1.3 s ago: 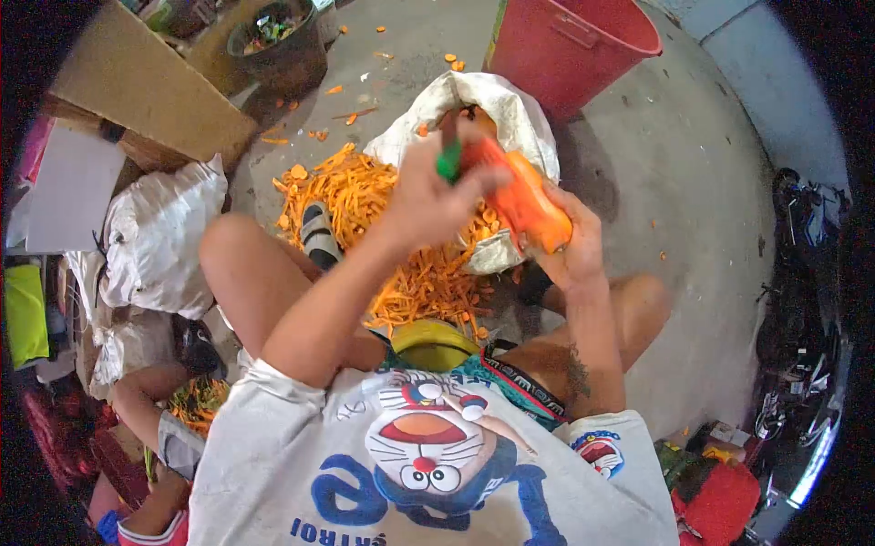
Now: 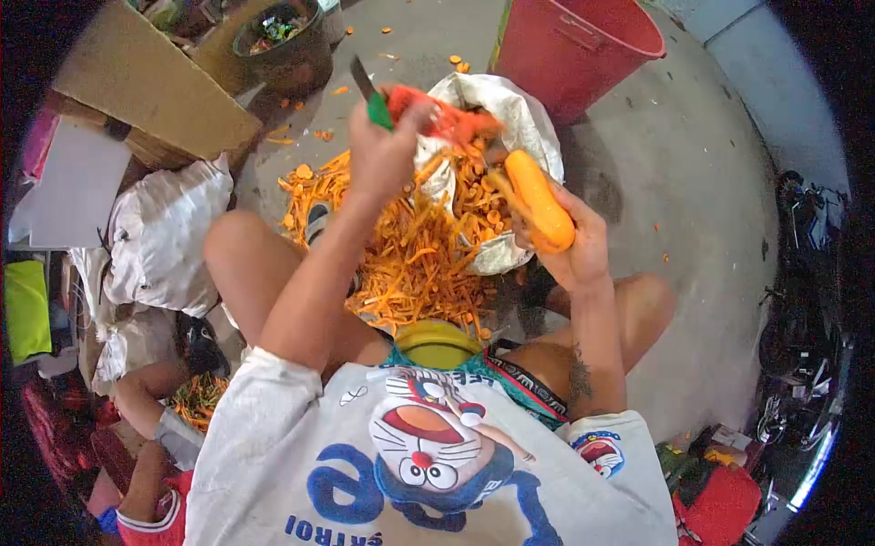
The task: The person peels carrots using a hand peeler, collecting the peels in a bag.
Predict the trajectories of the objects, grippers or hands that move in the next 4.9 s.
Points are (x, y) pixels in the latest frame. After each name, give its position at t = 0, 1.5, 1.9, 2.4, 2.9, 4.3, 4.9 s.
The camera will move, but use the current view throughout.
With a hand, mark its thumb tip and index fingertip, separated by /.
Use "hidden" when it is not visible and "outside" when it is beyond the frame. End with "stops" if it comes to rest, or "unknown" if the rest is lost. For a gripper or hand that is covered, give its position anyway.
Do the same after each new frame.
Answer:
red hand peeler: (440, 119) (464, 133) (485, 156) (483, 198) hidden (376, 104) (321, 129)
green-handled knife: (373, 101) (399, 108) (430, 136) (492, 165) (479, 162) (390, 38) (324, 81)
left hand: (444, 112)/(438, 110) (468, 126)/(458, 121) (477, 138)/(472, 132) (466, 178)/(466, 156) (459, 186)/(451, 172) (378, 68)/(367, 58) (321, 100)/(313, 91)
right hand: (561, 187)/(521, 169) (567, 194)/(527, 179) (566, 184)/(530, 171) (568, 180)/(535, 184) (586, 174)/(535, 170) (475, 191)/(479, 200) (469, 215)/(475, 209)

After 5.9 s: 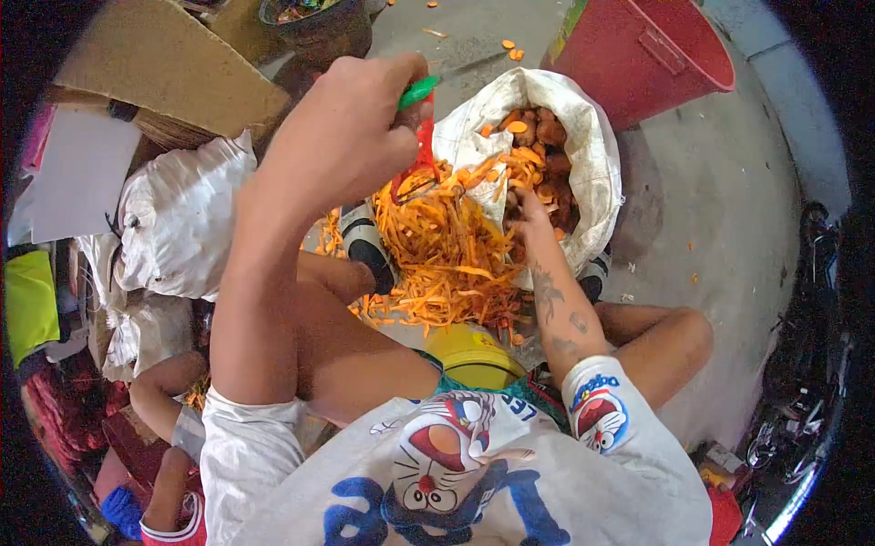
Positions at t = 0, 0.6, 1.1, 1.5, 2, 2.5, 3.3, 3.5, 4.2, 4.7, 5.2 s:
red hand peeler: (418, 147) (604, 149) (601, 151) (628, 220) (571, 120) (617, 199) (627, 214) (581, 128) (570, 111) (647, 255) (609, 161)
green-handled knife: (432, 82) (558, 57) (564, 80) (607, 142) (514, 52) (580, 126) (591, 146) (513, 63) (498, 57) (601, 201) (549, 89)
medium carrot: hidden (629, 184) (629, 214) (632, 245) (630, 233) (634, 235) (641, 246) (639, 231) (649, 239) (652, 237) (644, 245)
left hand: (420, 109)/(407, 91) (608, 125)/(594, 118) (602, 133)/(593, 128) (623, 161)/(618, 154) (586, 108)/(575, 110) (605, 138)/(597, 130) (615, 162)/(605, 156) (590, 115)/(580, 116) (585, 104)/(573, 97) (630, 181)/(621, 175) (606, 132)/(591, 134)
right hand: (515, 186)/(506, 187) (659, 178)/(630, 155) (655, 205)/(625, 189) (660, 213)/(624, 189) (660, 227)/(627, 200) (660, 220)/(625, 193) (666, 224)/(628, 201) (668, 226)/(627, 201) (674, 239)/(640, 210) (677, 238)/(644, 207) (671, 231)/(639, 205)

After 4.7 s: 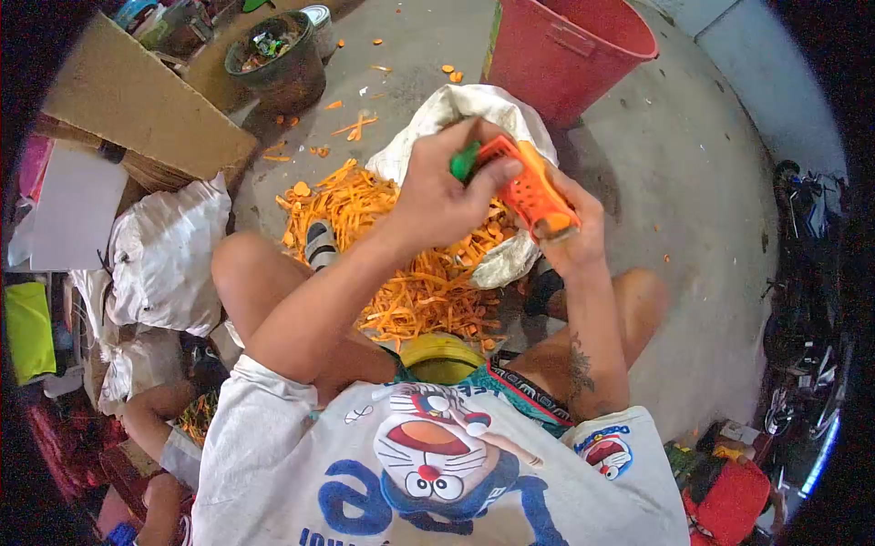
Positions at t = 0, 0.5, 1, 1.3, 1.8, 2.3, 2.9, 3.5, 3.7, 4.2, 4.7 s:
red hand peeler: (528, 191) (475, 124) (457, 110) (450, 97) (520, 180) (507, 199) (507, 208) (420, 193) (396, 185) (391, 179) (386, 172)
green-handled knife: (468, 154) (410, 82) (389, 79) (381, 69) (466, 143) (521, 172) (523, 177) (438, 124) (410, 109) (377, 98) (399, 100)
medium carrot: (545, 184) (542, 194) (542, 188) (544, 193) (553, 187) (546, 188) (540, 189) (607, 13) (571, 14) hidden hidden
left hand: (487, 130)/(483, 130) (463, 101)/(455, 107) (460, 99)/(455, 103) (446, 86)/(441, 93) (502, 136)/(495, 137) (484, 178)/(482, 156) (488, 192)/(481, 168) (416, 155)/(406, 145) (393, 138)/(381, 130) (353, 127)/(348, 113) (377, 131)/(372, 116)
right hand: (564, 174)/(526, 158) (558, 170)/(522, 158) (563, 169)/(525, 164) (566, 174)/(528, 162) (575, 168)/(537, 160) (561, 178)/(527, 180) (550, 179)/(528, 183) (623, 18)/(591, 19) (540, 91)/(528, 96) (501, 194)/(512, 208) (509, 185)/(495, 183)

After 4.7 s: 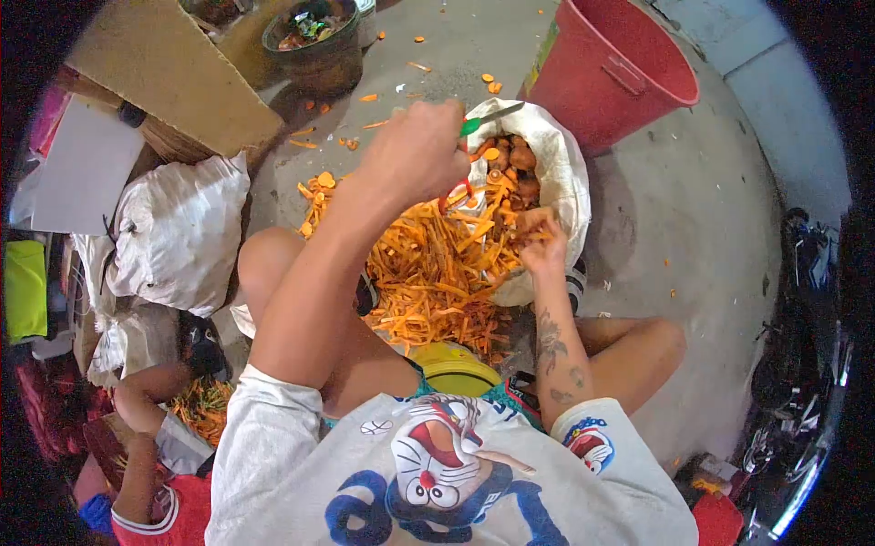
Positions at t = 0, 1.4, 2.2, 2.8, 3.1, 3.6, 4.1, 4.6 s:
red hand peeler: (455, 194) (536, 151) (524, 129) (581, 211) (563, 171) (533, 125) (598, 228) (555, 155)
green-handled knife: (480, 121) (498, 102) (469, 86) (539, 147) (516, 117) (475, 85) (553, 178) (499, 104)
slender carrot: (530, 232) (579, 224) (590, 221) (594, 237) (596, 227) (602, 223) (607, 231) (604, 235)
left hand: (453, 149)/(447, 131) (539, 128)/(534, 130) (524, 120)/(519, 124) (577, 175)/(569, 171) (552, 139)/(545, 137) (535, 114)/(530, 120) (584, 171)/(573, 168) (552, 133)/(543, 133)
right hand: (549, 212)/(535, 208) (598, 210)/(571, 198) (608, 211)/(579, 197) (609, 208)/(577, 187) (615, 209)/(584, 188) (625, 215)/(593, 197) stops

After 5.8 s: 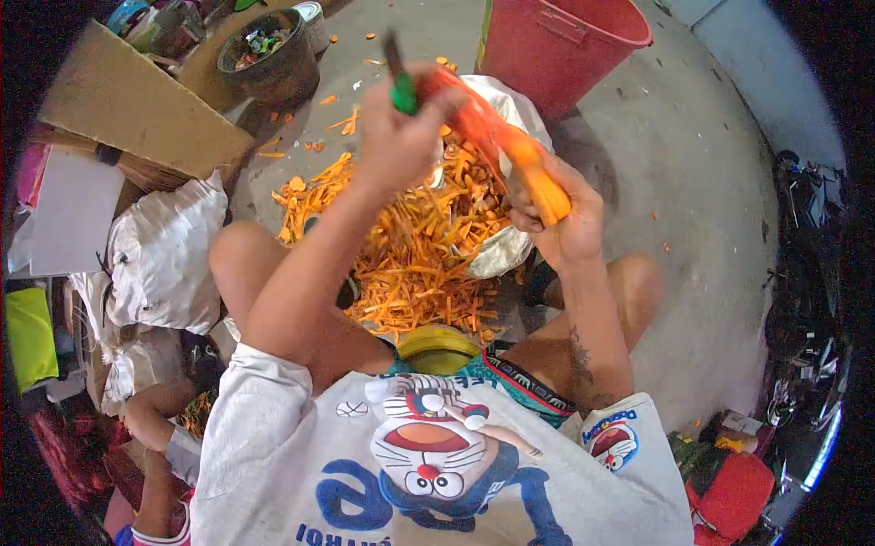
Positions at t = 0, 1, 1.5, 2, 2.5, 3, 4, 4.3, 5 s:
red hand peeler: (472, 117) (441, 210) (494, 190) (390, 171) (351, 139) (338, 128) (463, 118) (442, 97) (516, 163)
green-handled knife: (401, 83) (457, 142) (510, 155) (393, 106) (346, 87) (335, 78) (411, 74) (385, 63) (445, 108)
slender carrot: (536, 177) (539, 169) (529, 163) (602, 17) hidden hidden hidden hidden hidden
large thick carrot: hidden hidden hidden hidden hidden hidden (519, 162) (520, 171) (538, 185)
left hand: (459, 93)/(454, 92) (443, 162)/(445, 144) (473, 170)/(469, 147) (381, 130)/(375, 123) (337, 104)/(329, 99) (328, 91)/(320, 88) (452, 93)/(447, 102) (430, 76)/(430, 81) (494, 122)/(489, 115)
right hand: (556, 154)/(517, 137) (557, 157)/(523, 152) (532, 155)/(516, 161) (610, 25)/(592, 20) (491, 156)/(487, 156) (490, 152)/(492, 160) (534, 136)/(501, 133) (540, 143)/(498, 141) (553, 152)/(512, 145)

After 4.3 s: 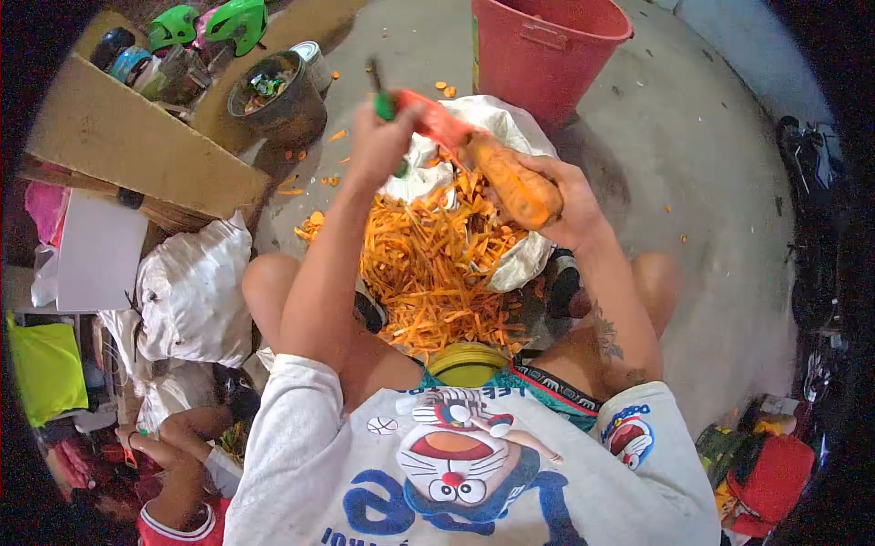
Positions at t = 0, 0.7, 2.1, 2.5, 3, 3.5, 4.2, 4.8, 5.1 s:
red hand peeler: (437, 123) (509, 174) (429, 121) (426, 122) (442, 125) (510, 179) (447, 126) (470, 144) (516, 192)
green-handled knife: (381, 98) (438, 133) (364, 107) (359, 107) (379, 112) (450, 153) (378, 112) (405, 123) (454, 169)
large thick carrot: (515, 182) (534, 192) (528, 189) (527, 191) (532, 182) (543, 183) (531, 179) (541, 188) (538, 174)
left hand: (423, 105)/(424, 110) (483, 140)/(478, 134) (414, 108)/(414, 113) (421, 110)/(420, 114) (434, 113)/(432, 119) (474, 133)/(465, 131) (442, 114)/(434, 117) (453, 126)/(448, 124) (481, 151)/(472, 146)
right hand: (530, 152)/(492, 156) (543, 159)/(506, 158) (549, 163)/(506, 165) (547, 163)/(507, 163) (549, 162)/(509, 160) (554, 160)/(515, 158) (554, 156)/(513, 163) (557, 161)/(515, 163) (551, 158)/(513, 154)

